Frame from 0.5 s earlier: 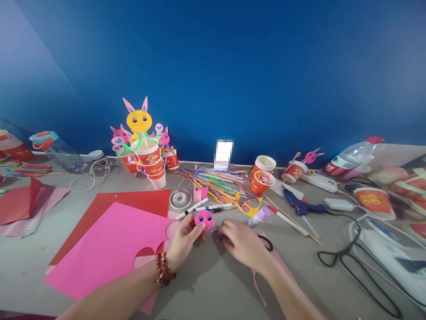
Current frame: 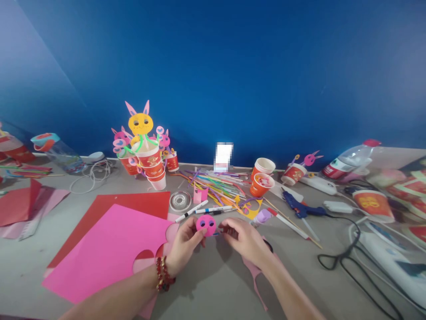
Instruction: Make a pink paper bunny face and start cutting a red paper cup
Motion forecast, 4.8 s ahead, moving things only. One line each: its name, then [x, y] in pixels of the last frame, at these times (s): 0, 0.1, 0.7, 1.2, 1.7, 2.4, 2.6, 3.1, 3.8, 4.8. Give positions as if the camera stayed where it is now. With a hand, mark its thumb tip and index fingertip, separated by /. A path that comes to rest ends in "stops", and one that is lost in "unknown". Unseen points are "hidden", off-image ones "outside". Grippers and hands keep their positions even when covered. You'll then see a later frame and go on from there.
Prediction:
pink paper bunny face: [206, 226] [208, 229] [214, 237] [215, 235] [215, 236] [214, 235] [214, 235] [214, 235] [202, 220] [210, 233]
light pink paper bunny ear: [218, 232] [222, 223] [222, 225] [222, 224] [222, 225] [221, 224] [221, 224] [221, 224] [207, 208] [218, 221]
light pink paper bunny ear: hidden hidden hidden hidden hidden hidden hidden hidden [215, 233] [225, 219]
left hand: [207, 226]/[203, 231] [209, 230]/[204, 234] [216, 238]/[210, 242] [216, 237]/[209, 241] [215, 236]/[209, 241] [215, 236]/[209, 241] [214, 236]/[208, 240] [215, 236]/[209, 240] [204, 223]/[200, 225] [211, 235]/[206, 240]
right hand: [227, 234]/[221, 233] [226, 225]/[224, 226] [223, 221]/[225, 227] [224, 221]/[227, 229] [223, 222]/[227, 230] [224, 221]/[228, 231] [224, 221]/[226, 231] [220, 226]/[223, 230] [223, 221]/[224, 226] [226, 220]/[225, 221]

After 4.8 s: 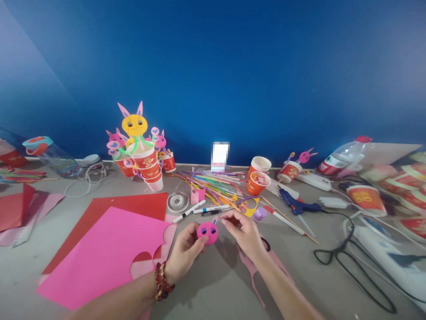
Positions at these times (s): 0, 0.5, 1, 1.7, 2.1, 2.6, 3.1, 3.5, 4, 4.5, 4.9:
pink paper bunny face: [208, 233] [219, 250] [219, 250] [219, 250] [218, 248] [217, 248] [217, 247] [218, 248] [218, 248] [218, 248] [212, 237]
light pink paper bunny ear: [215, 220] [229, 242] hidden hidden [229, 237] hidden hidden hidden hidden hidden [220, 225]
light pink paper bunny ear: [222, 219] [219, 230] [217, 234] [217, 233] [216, 232] [215, 233] [215, 232] [216, 233] [215, 233] [215, 233] [207, 223]
left hand: [208, 234]/[203, 240] [221, 253]/[214, 255] [221, 251]/[213, 254] [221, 252]/[213, 254] [220, 250]/[213, 253] [220, 249]/[212, 252] [220, 248]/[211, 252] [221, 249]/[212, 252] [221, 249]/[212, 252] [220, 249]/[212, 252] [213, 239]/[208, 242]
right hand: [223, 220]/[222, 221] [220, 225]/[221, 230] [217, 232]/[220, 236] [216, 232]/[216, 232] [227, 215]/[218, 225] [214, 237]/[216, 240] [215, 237]/[216, 239] [214, 238]/[217, 240] [215, 237]/[217, 240] [214, 237]/[215, 239] [217, 229]/[220, 232]

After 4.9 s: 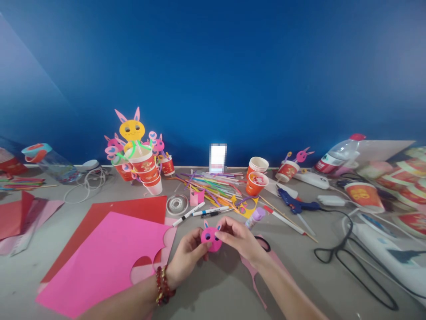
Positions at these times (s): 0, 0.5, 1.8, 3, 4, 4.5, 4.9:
pink paper bunny face: [212, 239] [212, 239] [211, 239] [207, 232] [208, 245] [211, 254] [211, 253]
light pink paper bunny ear: [219, 227] [220, 227] [218, 226] [213, 222] [220, 247] [226, 264] [226, 263]
light pink paper bunny ear: [206, 225] [206, 225] [205, 225] [199, 221] [204, 255] [209, 277] [211, 274]
left hand: [212, 240]/[207, 244] [213, 241]/[207, 245] [212, 240]/[208, 245] [195, 222]/[197, 233] [199, 235]/[217, 258] [201, 254]/[204, 265] [201, 255]/[209, 264]
right hand: [216, 231]/[219, 233] [213, 230]/[219, 236] [236, 211]/[240, 233] [212, 235]/[221, 241] [218, 243]/[216, 246] [220, 247]/[216, 247] [221, 246]/[217, 246]

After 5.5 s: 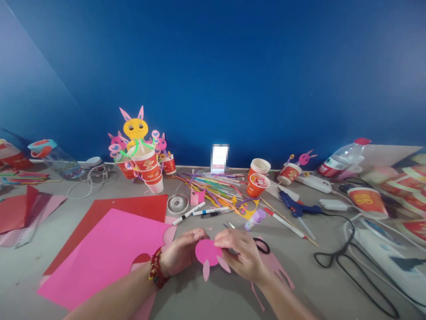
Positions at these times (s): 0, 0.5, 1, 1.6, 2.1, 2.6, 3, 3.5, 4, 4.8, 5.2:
pink paper bunny face: [208, 252] [214, 264] [216, 239] [214, 236] [209, 227] [216, 244] [208, 225] [182, 185] [204, 215] [206, 222] [207, 224]
light pink paper bunny ear: [224, 264] [230, 256] [220, 225] [218, 222] [209, 214] [221, 237] [215, 216] [187, 174] [207, 203] [204, 210] [201, 213]
light pink paper bunny ear: [206, 270] [227, 277] [229, 240] [227, 236] [221, 222] [233, 248] [213, 214] [194, 182] [216, 210] stops
purple and white glue stick: [255, 220] [255, 220] [255, 220] [254, 217] [241, 213] [224, 232] [207, 251] [220, 241] [239, 233] [230, 229] [225, 232]
purple glue stick cap: [260, 215] [260, 215] [260, 215] [257, 214] [239, 208] [219, 227] [199, 247] [198, 245] [198, 243] [198, 252] [202, 254]
left hand: [200, 233]/[202, 244] [202, 258]/[206, 259] [209, 242]/[206, 246] [208, 238]/[203, 242] [203, 231]/[200, 237] [208, 243]/[211, 246] [198, 229]/[202, 231] [182, 192]/[181, 198] [200, 220]/[197, 226] [202, 228]/[199, 234] [208, 232]/[210, 235]
right hand: [219, 249]/[215, 249] [217, 258]/[211, 254] [251, 224]/[247, 232] [243, 210]/[250, 194] [234, 212]/[236, 213] [217, 254]/[209, 219] [202, 248]/[199, 243] [215, 244]/[216, 231] [235, 231]/[234, 222] [231, 231]/[228, 222] [226, 237]/[225, 227]

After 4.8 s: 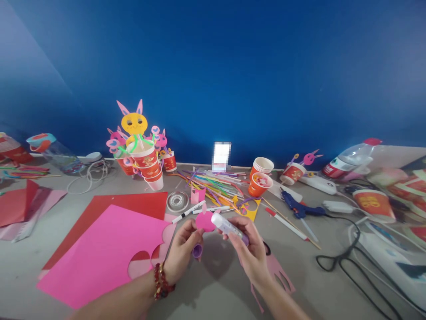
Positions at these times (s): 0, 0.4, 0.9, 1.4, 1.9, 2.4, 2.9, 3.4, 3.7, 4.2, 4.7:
pink paper bunny face: [206, 221] [207, 224] [207, 227] [206, 226] [200, 219] [203, 222] [197, 217] [202, 218] stops
light pink paper bunny ear: [204, 209] [201, 212] [203, 216] [202, 215] [194, 207] [199, 208] [192, 204] [196, 205] [197, 205] stops
light pink paper bunny ear: [217, 212] [215, 212] [215, 215] [214, 215] [206, 206] [212, 210] [204, 205] [208, 206] stops
purple and white glue stick: [230, 230] [226, 233] [234, 238] [235, 235] [213, 247] [213, 251] [214, 252] [284, 216] [277, 215] stops
purple glue stick cap: [197, 252] [201, 253] [202, 255] [201, 256] [192, 247] [200, 249] [203, 250] [290, 214] [283, 211] stops
left hand: [202, 228]/[199, 233] [208, 232]/[210, 235] [208, 232]/[211, 237] [207, 231]/[209, 237] [200, 227]/[203, 231] [200, 231]/[201, 225] [199, 226]/[201, 232] [202, 225]/[203, 231] [202, 225]/[203, 231] [203, 227]/[204, 233] [205, 226]/[205, 235]
right hand: [231, 232]/[229, 223] [226, 237]/[226, 227] [231, 236]/[231, 232] [233, 232]/[233, 227] [213, 249]/[212, 246] [209, 251]/[209, 249] [224, 262]/[218, 251] [277, 218]/[283, 218] [272, 220]/[276, 217] [312, 221]/[306, 210] [311, 214]/[295, 202]

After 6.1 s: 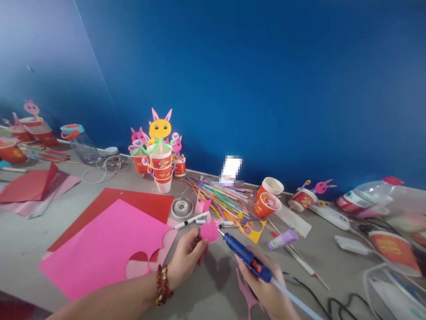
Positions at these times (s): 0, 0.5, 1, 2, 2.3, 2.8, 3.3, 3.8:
left hand: [208, 237]/[205, 245] [209, 241]/[205, 249] [209, 241]/[205, 250] [209, 242]/[206, 251] [210, 242]/[206, 251] [210, 242]/[206, 251] [211, 244]/[206, 252] [213, 245]/[207, 254]

